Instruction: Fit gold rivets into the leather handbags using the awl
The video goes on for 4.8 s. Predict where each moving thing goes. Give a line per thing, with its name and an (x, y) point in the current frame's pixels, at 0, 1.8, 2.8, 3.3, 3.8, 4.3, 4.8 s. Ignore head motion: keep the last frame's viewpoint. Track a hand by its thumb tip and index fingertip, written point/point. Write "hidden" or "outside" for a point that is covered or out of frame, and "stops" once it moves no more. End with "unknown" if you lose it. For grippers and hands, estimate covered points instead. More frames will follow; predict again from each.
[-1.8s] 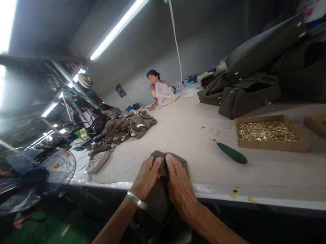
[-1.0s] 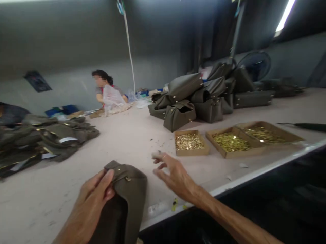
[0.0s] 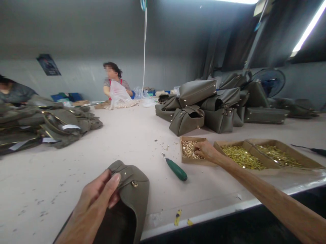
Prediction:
olive leather handbag: (121, 210) (99, 232) outside outside outside outside outside
left hand: (122, 175)/(119, 185) (117, 173)/(119, 183) (118, 174)/(117, 186) (117, 176)/(117, 188) stops
right hand: (197, 152)/(195, 154) (202, 149)/(200, 150) (162, 165)/(159, 168) (161, 171)/(160, 175) (160, 171)/(158, 173) (158, 175)/(155, 177) (136, 169)/(136, 170)

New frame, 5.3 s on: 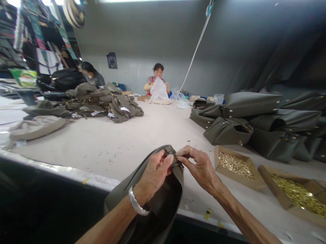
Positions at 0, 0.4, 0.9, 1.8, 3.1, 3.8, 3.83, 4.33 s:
olive leather handbag: (153, 200) (153, 201) (154, 204) (149, 212) (150, 203) (145, 212) stops
left hand: (175, 155)/(171, 162) (174, 154)/(171, 162) (173, 154)/(170, 163) (175, 159)/(172, 166) (176, 161)/(175, 165) (176, 162)/(175, 169) (175, 162)/(175, 168) (172, 158)/(171, 163)
right hand: (178, 157)/(178, 160) (175, 156)/(179, 161) (175, 153)/(178, 161) (177, 161)/(180, 162) (182, 162)/(183, 165) (178, 164)/(185, 172) (178, 164)/(184, 170) (175, 159)/(180, 165)

